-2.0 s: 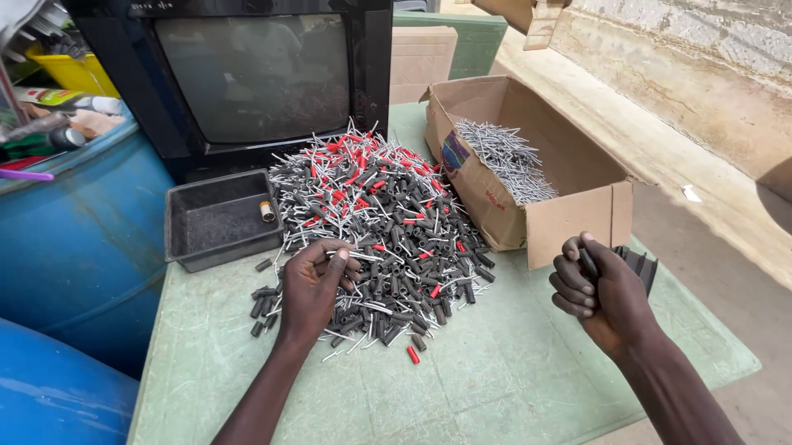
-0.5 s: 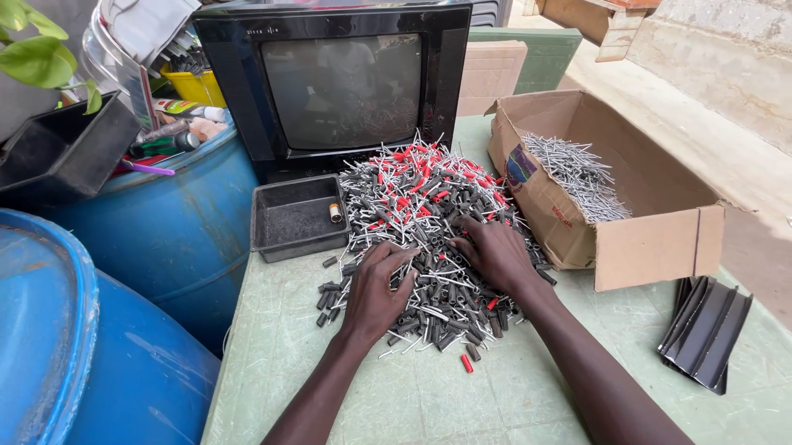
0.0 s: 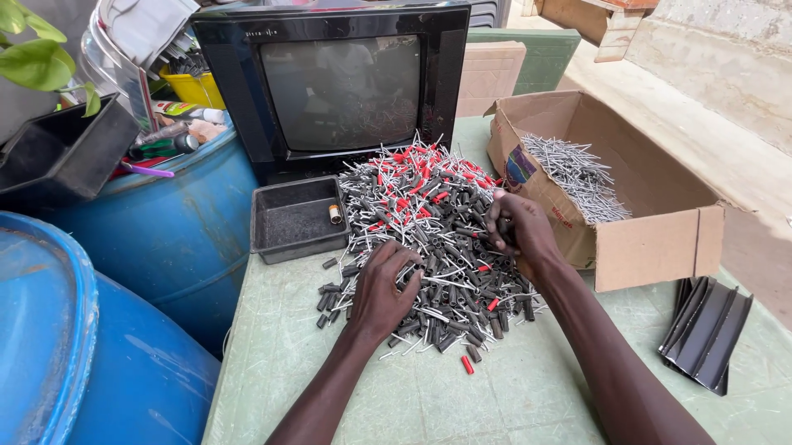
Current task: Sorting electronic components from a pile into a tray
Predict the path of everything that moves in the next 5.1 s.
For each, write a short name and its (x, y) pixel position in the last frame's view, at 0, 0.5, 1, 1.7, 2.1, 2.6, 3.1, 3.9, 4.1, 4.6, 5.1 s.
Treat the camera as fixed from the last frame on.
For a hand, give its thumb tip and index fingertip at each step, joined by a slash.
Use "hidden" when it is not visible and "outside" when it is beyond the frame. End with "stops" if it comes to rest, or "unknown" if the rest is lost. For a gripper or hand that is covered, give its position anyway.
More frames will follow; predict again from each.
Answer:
handful of black sleeves: (505, 229) (506, 220) hidden hidden hidden hidden hidden (295, 223) stops
left hand: (417, 274)/(421, 262) (417, 272)/(421, 263) (418, 275)/(426, 260) (418, 252)/(426, 246) (378, 232)/(382, 240) (393, 261)/(393, 265) (400, 260)/(407, 250) (446, 271)/(449, 244) (445, 274)/(451, 246) (446, 304)/(451, 261) (370, 269)/(342, 258)
right hand: (497, 193)/(491, 214) (506, 185)/(488, 199) (462, 227)/(463, 224) (436, 260)/(431, 239) (399, 222)/(396, 234) (302, 202)/(307, 199) (295, 228)/(296, 211) (329, 312)/(315, 294) (362, 300)/(362, 284) (324, 285)/(326, 276) (331, 256)/(317, 248)

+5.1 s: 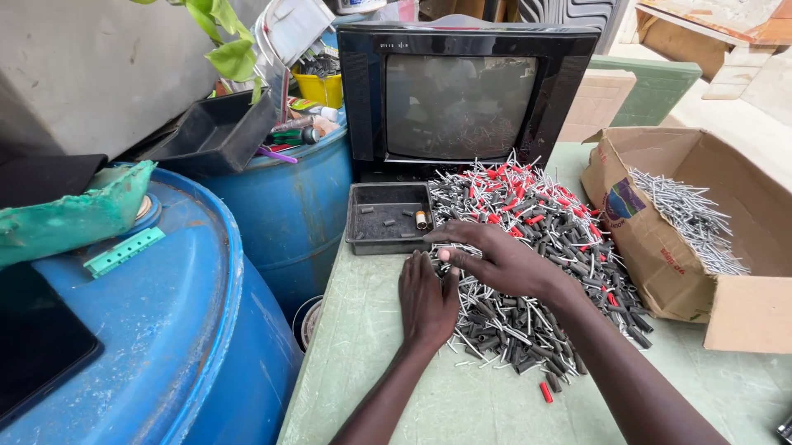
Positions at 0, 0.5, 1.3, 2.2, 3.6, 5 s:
black plastic tray with chipped side: (213, 136) (213, 136) (250, 132) (379, 299) (392, 291) (397, 298)
left hand: (456, 274)/(427, 259) (481, 275)/(447, 257) (473, 253)/(405, 227) (544, 301)/(515, 247) (430, 343)/(429, 307) (535, 270)/(538, 259)
right hand: (441, 254)/(424, 244) (425, 236)/(407, 206) (294, 189)/(296, 173) (431, 329)/(445, 322) (464, 324)/(454, 319) (562, 254)/(553, 252)

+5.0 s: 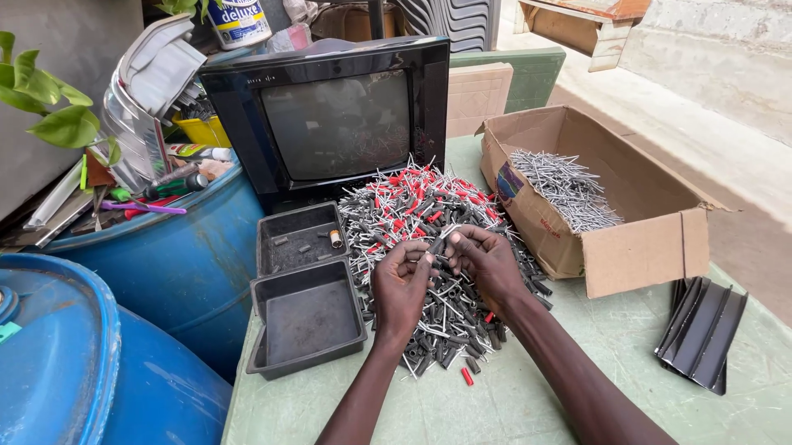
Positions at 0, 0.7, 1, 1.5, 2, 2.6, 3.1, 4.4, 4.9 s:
small bunch of silver metal pins: (448, 232) (472, 232) (472, 238) (465, 247) (494, 250) (461, 258) (487, 241) (539, 175) hidden
left hand: (430, 259)/(431, 248) (440, 263)/(443, 258) (445, 267)/(448, 262) (438, 266)/(438, 253) (428, 260)/(434, 248) (418, 262)/(426, 257) (437, 296)/(444, 296) (421, 255)/(427, 251) (416, 271)/(422, 256)
right hand: (451, 238)/(446, 238) (455, 232)/(452, 238) (482, 216)/(475, 225) (455, 228)/(447, 238) (489, 224)/(483, 230) (440, 263)/(436, 263) (461, 241)/(468, 251) (562, 144)/(543, 162) (495, 204)/(490, 188)

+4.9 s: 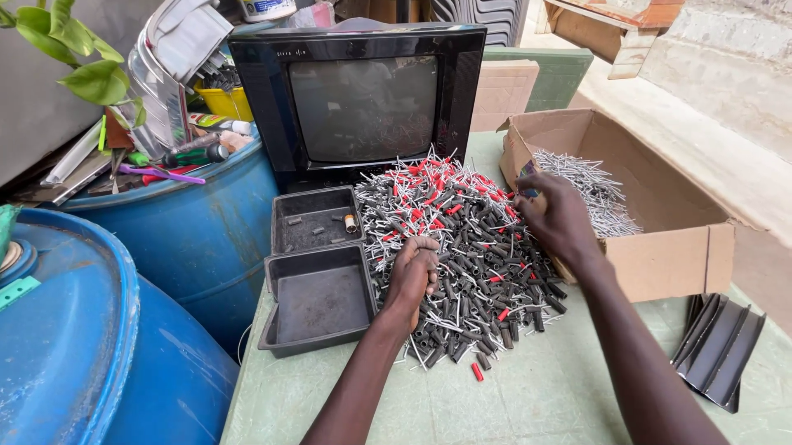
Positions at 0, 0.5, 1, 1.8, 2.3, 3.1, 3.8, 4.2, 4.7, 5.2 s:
left hand: (433, 264)/(439, 250) (427, 265)/(437, 244) (448, 266)/(455, 253) (427, 257)/(435, 242) (403, 224)/(418, 219) (429, 209)/(433, 204) (436, 215)/(436, 218) (436, 213)/(444, 216) (430, 210)/(434, 211) (438, 219)/(446, 218)
right hand: (519, 204)/(514, 187) (465, 215)/(462, 209) (458, 215)/(458, 209) (453, 212)/(449, 209) (442, 241)/(442, 228) (473, 205)/(475, 224) (442, 235)/(438, 246) (449, 222)/(450, 235) (442, 224)/(447, 240) (454, 218)/(447, 213)

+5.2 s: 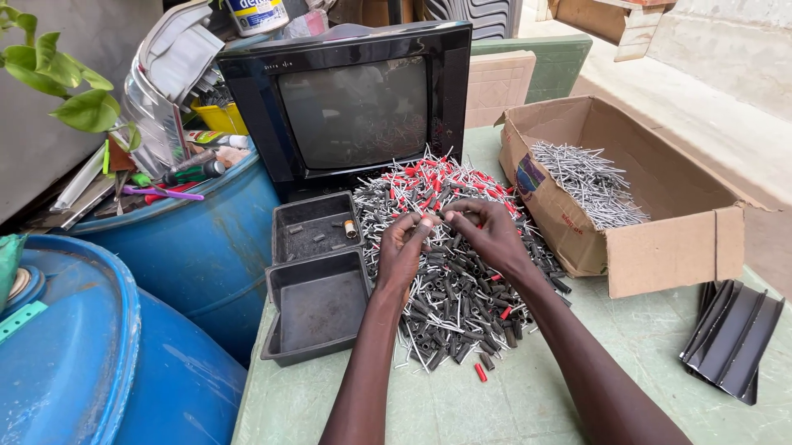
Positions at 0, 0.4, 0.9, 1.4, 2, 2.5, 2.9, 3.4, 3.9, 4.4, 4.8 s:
small red sleeve: (429, 221) (455, 248) (460, 250) (463, 249) (416, 233) (353, 337) stops
small red sleeve: hidden hidden hidden hidden hidden hidden hidden hidden (485, 248) (432, 273) (387, 294)
small red sleeve: hidden hidden hidden hidden hidden hidden hidden hidden (475, 234) (434, 256) (398, 276)
left hand: (432, 221)/(440, 220) (457, 239)/(466, 252) (464, 237)/(474, 255) (463, 239)/(478, 244) (416, 231)/(420, 236) (333, 228)/(341, 226) (430, 256)/(437, 251) (418, 246)/(426, 243) (424, 247)/(429, 245) (422, 249)/(429, 239) (445, 256)/(440, 248)
right hand: (446, 220)/(440, 215) (456, 209)/(455, 218) (452, 217)/(456, 225) (481, 195)/(472, 208) (486, 199)/(488, 207) (466, 213)/(461, 218) (460, 233)/(455, 230) (441, 247)/(440, 232) (492, 183)/(443, 211) (502, 186)/(478, 202) (403, 210)/(418, 230)

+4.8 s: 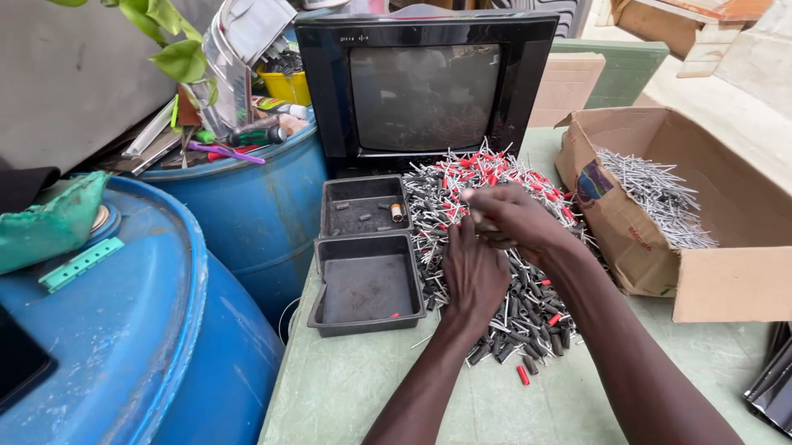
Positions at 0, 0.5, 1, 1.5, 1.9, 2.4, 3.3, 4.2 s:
small red sleeve: (431, 281) (369, 300) stops
small red sleeve: (447, 264) (395, 284) stops
left hand: (496, 251)/(492, 242) (476, 239)/(493, 226) (466, 239)/(483, 227) (489, 254)/(495, 240) (485, 253)/(492, 244) (485, 242)/(495, 240) (472, 214)/(478, 211) (498, 240)/(505, 248)
right hand: (463, 198)/(476, 221) (476, 198)/(465, 191) (495, 252)/(498, 243) (500, 233)/(498, 234) (525, 219)/(519, 215) (521, 222)/(511, 226) (480, 240)/(480, 244) (545, 185)/(539, 188)

